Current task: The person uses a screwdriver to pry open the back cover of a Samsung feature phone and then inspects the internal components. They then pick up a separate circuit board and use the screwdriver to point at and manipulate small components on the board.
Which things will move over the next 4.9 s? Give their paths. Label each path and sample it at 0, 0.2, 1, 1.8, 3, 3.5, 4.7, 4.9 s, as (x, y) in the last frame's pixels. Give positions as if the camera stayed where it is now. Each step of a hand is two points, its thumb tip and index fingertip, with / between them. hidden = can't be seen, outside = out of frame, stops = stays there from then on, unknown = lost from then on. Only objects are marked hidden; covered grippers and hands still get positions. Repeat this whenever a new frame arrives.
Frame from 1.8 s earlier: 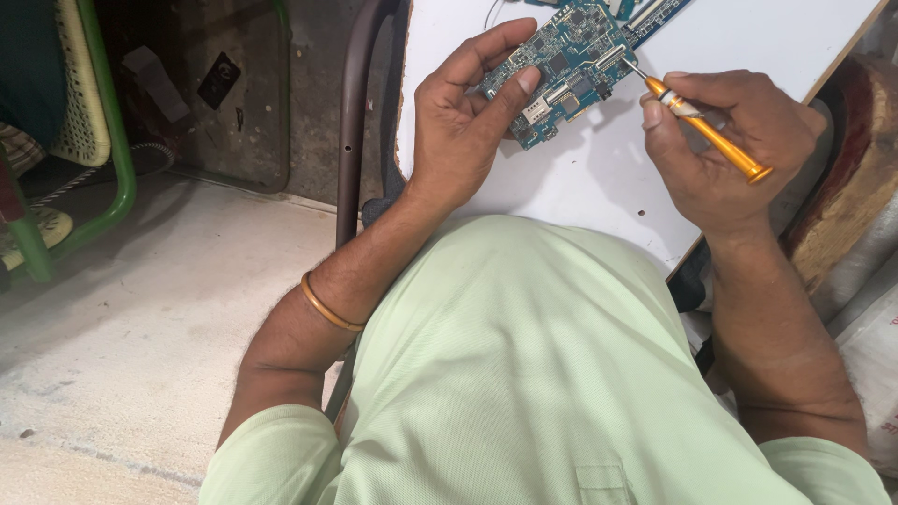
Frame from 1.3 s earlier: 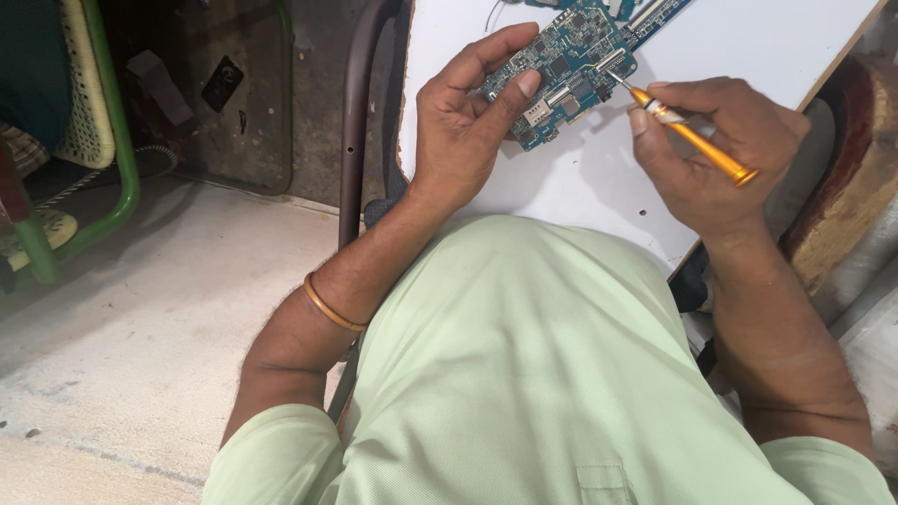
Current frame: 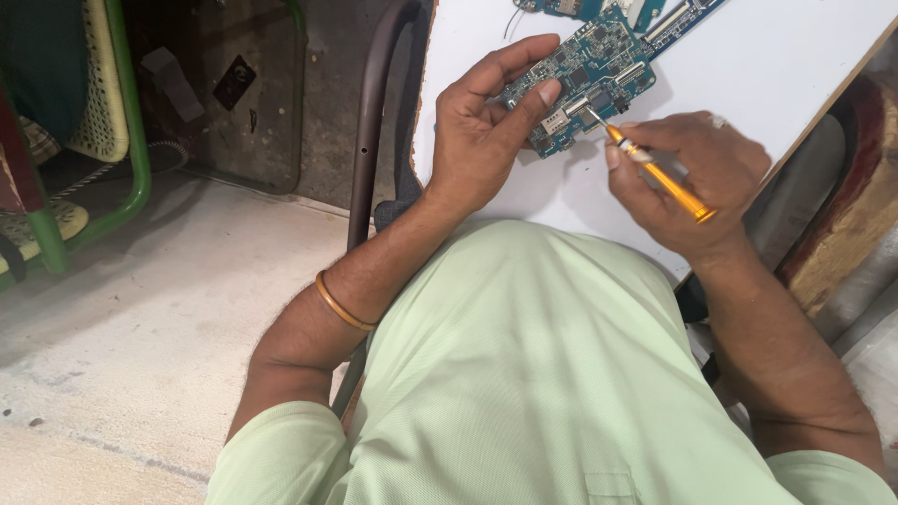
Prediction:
blue rectangular circuit board: (578, 84) (580, 84) (580, 84) (567, 50) (567, 55) (564, 56) (630, 91) (628, 101)
orange precision screwdriver: (651, 167) (651, 166) (697, 153) (637, 198) (638, 179) (667, 163) (736, 119) (762, 111)
left hand: (550, 92)/(552, 43) (549, 91)/(552, 43) (551, 91)/(551, 43) (545, 67)/(549, 55) (552, 75)/(547, 50) (550, 75)/(548, 51) (565, 109)/(585, 59) (563, 110)/(588, 63)
right hand: (611, 147)/(625, 130) (609, 145)/(625, 130) (655, 130)/(675, 114) (609, 171)/(627, 162) (599, 154)/(618, 145) (625, 143)/(645, 137) (687, 102)/(710, 85) (704, 105)/(731, 85)

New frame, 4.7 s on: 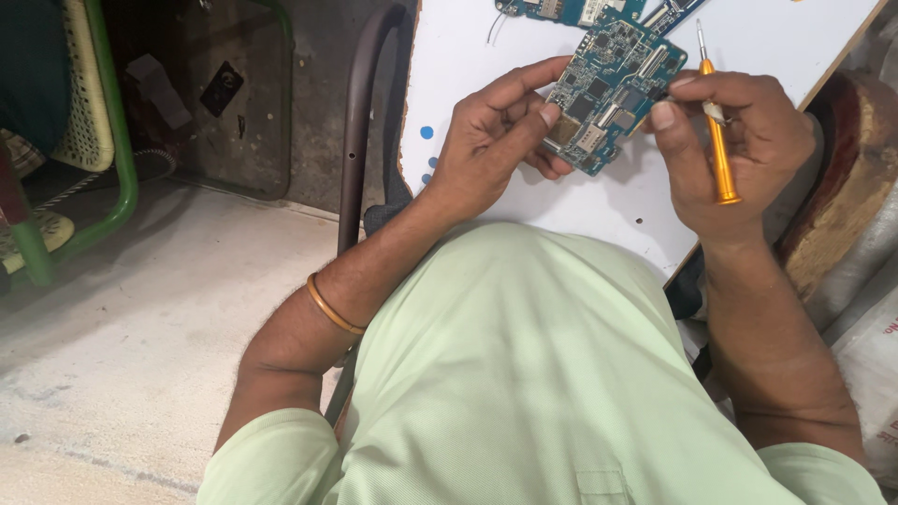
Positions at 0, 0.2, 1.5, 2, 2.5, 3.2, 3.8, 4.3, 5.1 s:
blue rectangular circuit board: (612, 93) (609, 102) (599, 89) (610, 83) (598, 88) (601, 91) (602, 90) (601, 117) (587, 144)
orange precision screwdriver: (716, 119) (740, 111) (722, 116) (731, 108) (721, 114) (718, 119) (755, 113) (770, 100) (739, 126)
left hand: (548, 111)/(567, 61) (546, 112)/(569, 65) (544, 115)/(543, 34) (518, 79)/(543, 23) (533, 79)/(546, 42) (532, 79)/(545, 43) (533, 75)/(544, 38) (538, 87)/(556, 56) (543, 101)/(562, 76)
right hand: (668, 103)/(689, 86) (683, 106)/(710, 86) (663, 106)/(699, 94) (673, 102)/(709, 94) (664, 97)/(700, 95) (654, 104)/(697, 99) (698, 97)/(728, 88) (715, 86)/(744, 84) (668, 132)/(702, 120)

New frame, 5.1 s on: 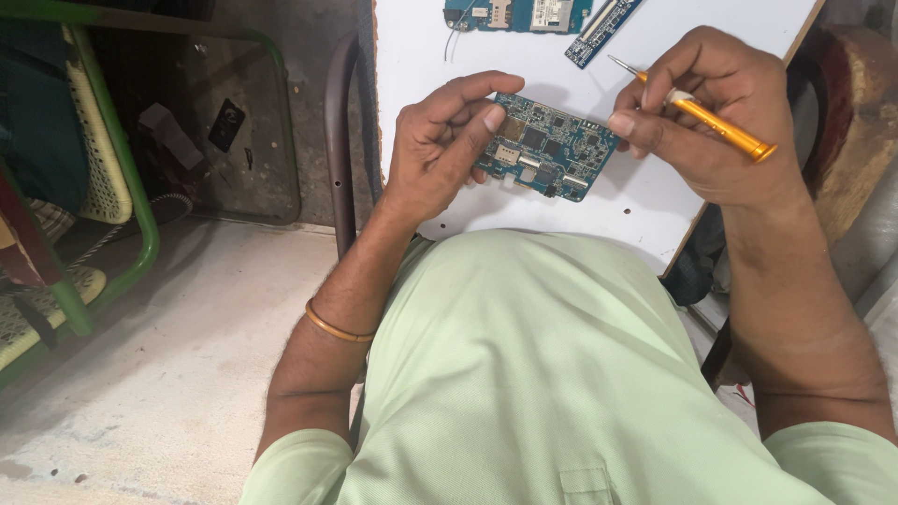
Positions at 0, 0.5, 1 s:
orange precision screwdriver: (695, 109) (710, 113) (695, 137)
right hand: (626, 124)/(657, 108) (635, 114)/(673, 110) (617, 155)/(655, 143)

